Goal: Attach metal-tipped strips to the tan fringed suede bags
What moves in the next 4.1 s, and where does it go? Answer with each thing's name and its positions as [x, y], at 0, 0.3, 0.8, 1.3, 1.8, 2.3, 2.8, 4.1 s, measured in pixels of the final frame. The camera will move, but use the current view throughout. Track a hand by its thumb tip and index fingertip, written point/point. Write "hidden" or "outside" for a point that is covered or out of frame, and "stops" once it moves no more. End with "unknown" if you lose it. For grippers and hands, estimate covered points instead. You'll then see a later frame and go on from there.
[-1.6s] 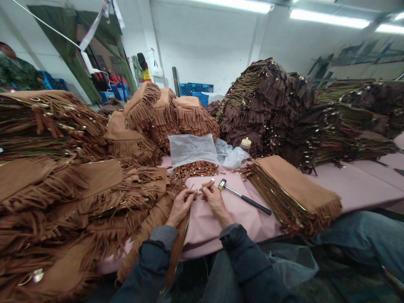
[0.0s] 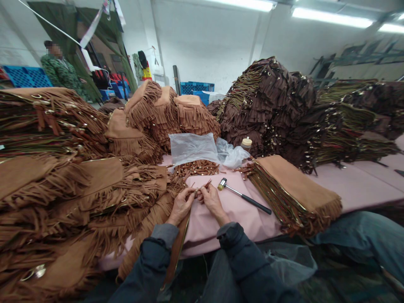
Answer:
small mallet with black handle: [243, 196] [243, 196] [243, 196] [243, 196] [243, 196] [225, 201] [233, 198] [232, 203]
tan fringed suede bag: [165, 236] [165, 236] [165, 236] [164, 233] [164, 232] [165, 232] [164, 233] [341, 128]
left hand: [195, 195]/[196, 191] [195, 195]/[196, 191] [195, 197]/[197, 191] [201, 198]/[202, 197] [201, 197]/[200, 197] [202, 198]/[200, 198] [200, 197]/[200, 197] [200, 206]/[200, 203]
right hand: [202, 187]/[202, 188] [202, 186]/[202, 188] [199, 191]/[199, 192] [204, 196]/[200, 193] [233, 194]/[232, 189] [223, 203]/[219, 200] [228, 196]/[225, 192] [339, 144]/[339, 129]

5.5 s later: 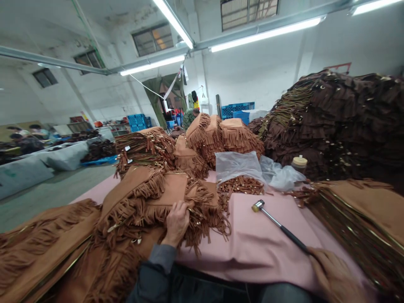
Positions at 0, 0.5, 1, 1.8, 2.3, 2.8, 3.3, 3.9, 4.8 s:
tan fringed suede bag: hidden hidden hidden [194, 213] [243, 223] [246, 235] [250, 249] [256, 254] [241, 240]
tan fringed suede bag: [129, 192] [127, 190] [142, 201] [160, 185] stops
left hand: [186, 209]/[189, 208] [148, 193]/[144, 186] [172, 206]/[173, 206] [199, 214]/[199, 206] [256, 229]/[253, 221] unknown
right hand: [312, 262]/[307, 250] [306, 260]/[301, 243] unknown

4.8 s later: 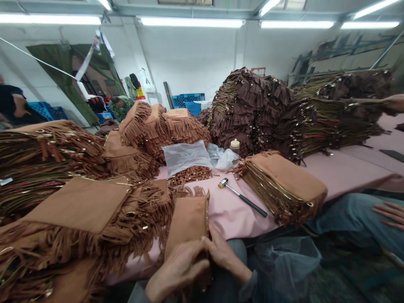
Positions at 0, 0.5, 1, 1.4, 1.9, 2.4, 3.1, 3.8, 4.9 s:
tan fringed suede bag: [188, 231] [196, 249] [193, 233] [190, 229] [193, 232] [194, 237] [193, 239] [193, 239] [189, 245]
metal-tipped suede strip: hidden hidden hidden hidden [198, 183] [195, 187] [191, 189] [190, 191] [205, 198]
left hand: [205, 262]/[206, 255] [205, 191]/[203, 195] [188, 191]/[189, 191] [185, 192]/[186, 191] [185, 193]/[186, 192] [188, 194]/[187, 193] [187, 193]/[190, 193] [186, 193]/[189, 195] [203, 203]/[204, 203]
right hand: [203, 239]/[201, 222] [210, 235]/[202, 217] [201, 181]/[199, 180] [190, 178]/[190, 178] [201, 172]/[200, 173] [200, 181]/[200, 183] [194, 186]/[194, 187] [190, 196]/[188, 195] [208, 196]/[208, 200]

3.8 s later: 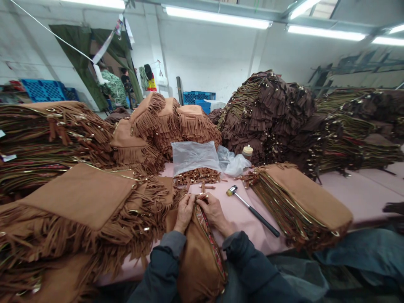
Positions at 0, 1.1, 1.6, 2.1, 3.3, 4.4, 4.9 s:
small mallet with black handle: [251, 208] [251, 208] [251, 208] [253, 207] [235, 218] stops
tan fringed suede bag: [199, 251] [193, 255] [188, 255] [191, 253] [189, 252] [187, 251] [247, 230]
metal-tipped suede strip: [199, 195] [214, 204] [212, 211] [214, 205] [210, 206] [202, 221] hidden
left hand: [195, 196]/[197, 198] [212, 210]/[213, 209] [212, 214]/[214, 212] [213, 206]/[213, 206] [212, 211]/[210, 211] [201, 209]/[201, 206] [204, 199]/[202, 193]
right hand: [199, 200]/[197, 199] [217, 202]/[217, 206] [214, 188]/[209, 181] [250, 206]/[249, 208] [235, 218]/[234, 218] [202, 256]/[210, 228] [259, 213]/[253, 194]

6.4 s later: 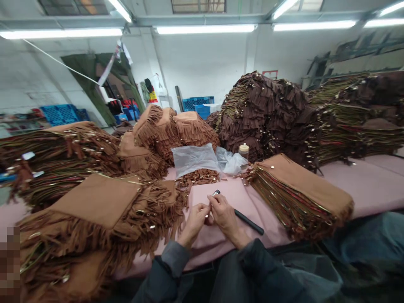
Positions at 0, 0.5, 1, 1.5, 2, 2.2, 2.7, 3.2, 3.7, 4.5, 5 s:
small mallet with black handle: [235, 212] [235, 212] [235, 212] [235, 212] [235, 212] [235, 212] [235, 212] [235, 212] [246, 196] [243, 211] [243, 212]
tan fringed suede bag: [96, 200] [102, 201] [175, 222] [176, 225] [176, 226] [176, 226] [177, 229] [178, 228] [179, 227] [180, 229] [181, 235]
metal-tipped suede strip: [208, 210] [223, 209] [220, 203] [227, 202] [223, 202] [222, 202] [219, 201] [215, 201] [219, 204] [219, 204] [220, 211]
left hand: [215, 206]/[214, 212] [133, 206]/[127, 204] [206, 220]/[204, 223] [214, 206]/[213, 205] [215, 207]/[214, 208] [215, 207]/[215, 208] [217, 209]/[217, 203] [216, 200]/[215, 199] [218, 205]/[217, 206] [218, 205]/[217, 205] [217, 214]/[216, 212]
right hand: [217, 206]/[211, 197] [221, 215]/[219, 210] [224, 206]/[221, 204] [230, 198]/[229, 200] [225, 198]/[224, 204] [223, 200]/[223, 204] unknown

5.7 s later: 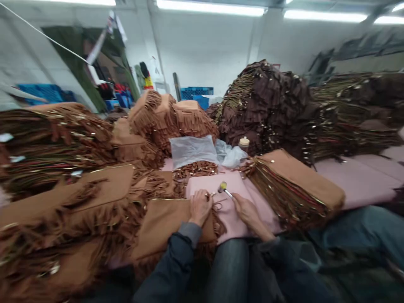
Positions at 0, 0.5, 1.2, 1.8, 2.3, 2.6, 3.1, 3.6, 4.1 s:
tan fringed suede bag: [172, 227] [174, 224] [181, 219] [309, 118] [300, 173] stops
tan fringed suede bag: [98, 189] [98, 189] [98, 189] [98, 189] [98, 189] [98, 191] [104, 191] [180, 207] [207, 209]
left hand: [212, 198]/[212, 198] [214, 197]/[213, 197] [222, 199]/[220, 199] [211, 207]/[210, 204] [157, 206]/[159, 200] [127, 196]/[124, 201] [122, 194]/[120, 197] [206, 220]/[205, 220] [220, 194]/[220, 189]
right hand: [237, 200]/[232, 196] [236, 195]/[232, 192] [210, 208]/[206, 203] [347, 141]/[335, 132] unknown

